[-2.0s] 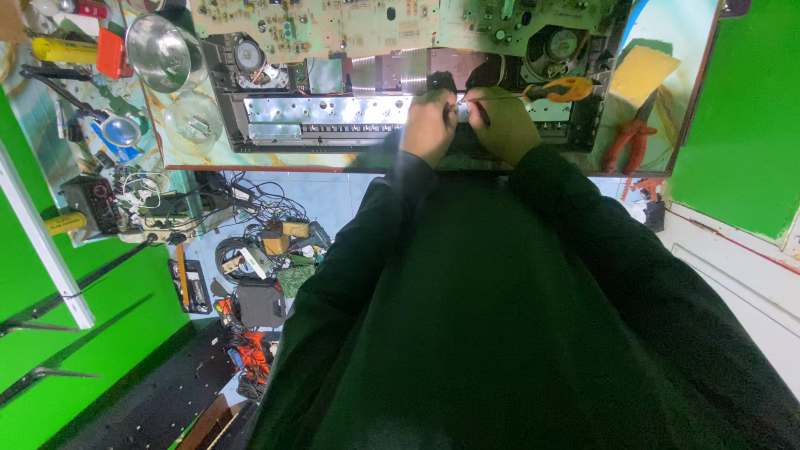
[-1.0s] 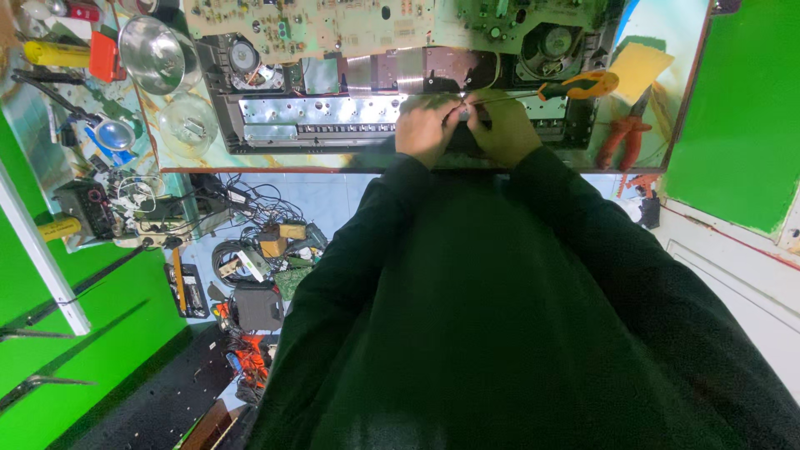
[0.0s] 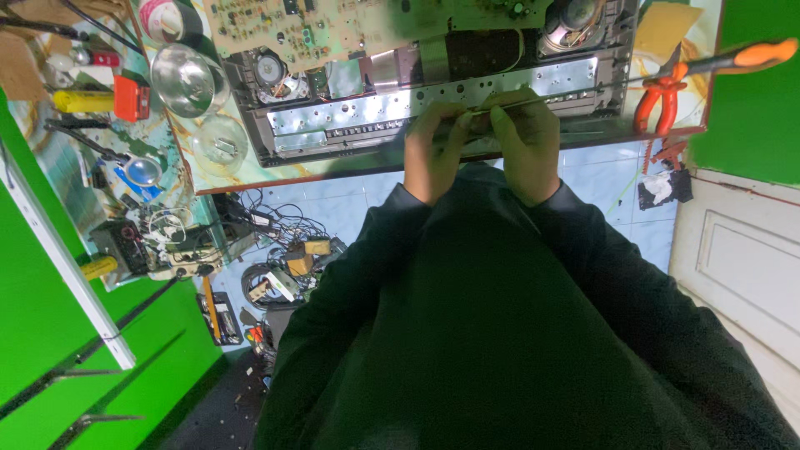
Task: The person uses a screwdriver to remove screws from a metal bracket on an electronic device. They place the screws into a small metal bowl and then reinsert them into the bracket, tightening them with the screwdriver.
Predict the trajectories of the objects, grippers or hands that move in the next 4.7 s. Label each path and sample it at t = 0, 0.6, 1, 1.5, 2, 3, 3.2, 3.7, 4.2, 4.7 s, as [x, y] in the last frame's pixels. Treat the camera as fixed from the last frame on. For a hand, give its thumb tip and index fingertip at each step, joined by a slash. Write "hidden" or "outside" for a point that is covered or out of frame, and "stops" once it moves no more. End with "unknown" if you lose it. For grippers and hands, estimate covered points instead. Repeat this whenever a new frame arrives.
orange and black screwdriver: [669, 74] [562, 153] [510, 147] [444, 184] [432, 196] [435, 215] [435, 233] hidden hidden hidden
left hand: [465, 120]/[462, 114] [440, 114]/[448, 102] [429, 89]/[436, 80] [448, 93]/[457, 95] [455, 104]/[470, 120] [427, 164]/[451, 172] [417, 181]/[437, 182] [303, 223]/[320, 237] [189, 205]/[207, 187] [204, 166]/[207, 146]
right hand: [497, 112]/[491, 104] [476, 119]/[458, 108] [472, 123]/[441, 115] [482, 117]/[483, 104] [472, 125]/[471, 99] [482, 165]/[477, 155] [465, 177]/[459, 166] [336, 214]/[331, 197] [212, 189]/[208, 178] [199, 143]/[188, 132]

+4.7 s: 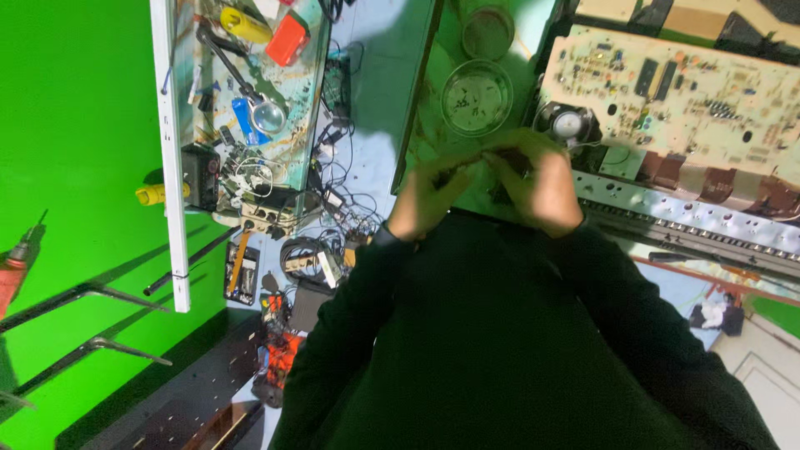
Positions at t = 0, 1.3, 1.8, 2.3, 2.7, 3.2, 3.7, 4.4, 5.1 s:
orange and black screwdriver: hidden [373, 151] [426, 152] [496, 153] [573, 154] [563, 217] [602, 301] outside outside
left hand: [464, 180]/[472, 160] [465, 135]/[457, 123] [450, 107]/[448, 114] [444, 89]/[457, 104] [446, 141]/[450, 169] [421, 166]/[420, 196] [454, 215]/[450, 225] [690, 312]/[672, 313] [789, 274]/[765, 270]
right hand: [491, 164]/[490, 150] [482, 130]/[487, 127] [483, 120]/[480, 112] [467, 166]/[460, 156] [508, 164]/[503, 150] [451, 188]/[449, 188] [493, 242]/[496, 232] [723, 352]/[726, 345] outside

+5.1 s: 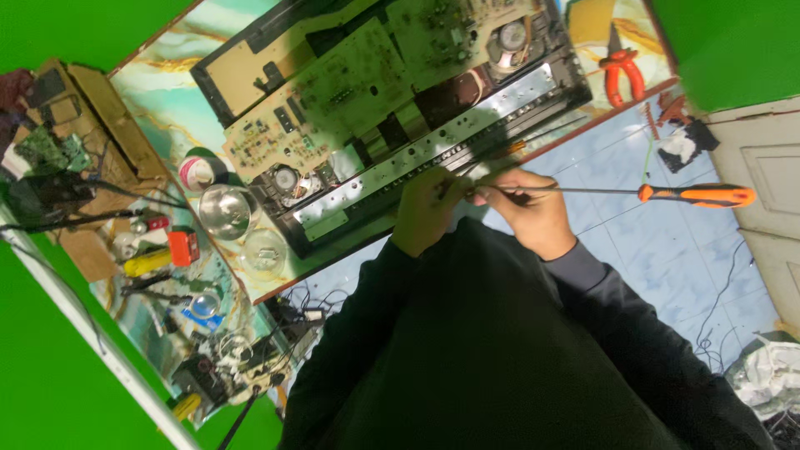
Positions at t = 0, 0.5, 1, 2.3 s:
orange and black screwdriver: [631, 193] [647, 110] [583, 76] [523, 106]
left hand: [465, 184]/[462, 190] [487, 130]/[480, 126] [487, 141]/[482, 110] [496, 136]/[488, 124]
right hand: [485, 194]/[482, 193] [509, 125]/[512, 123] [502, 98]/[501, 91] [497, 116]/[488, 112]

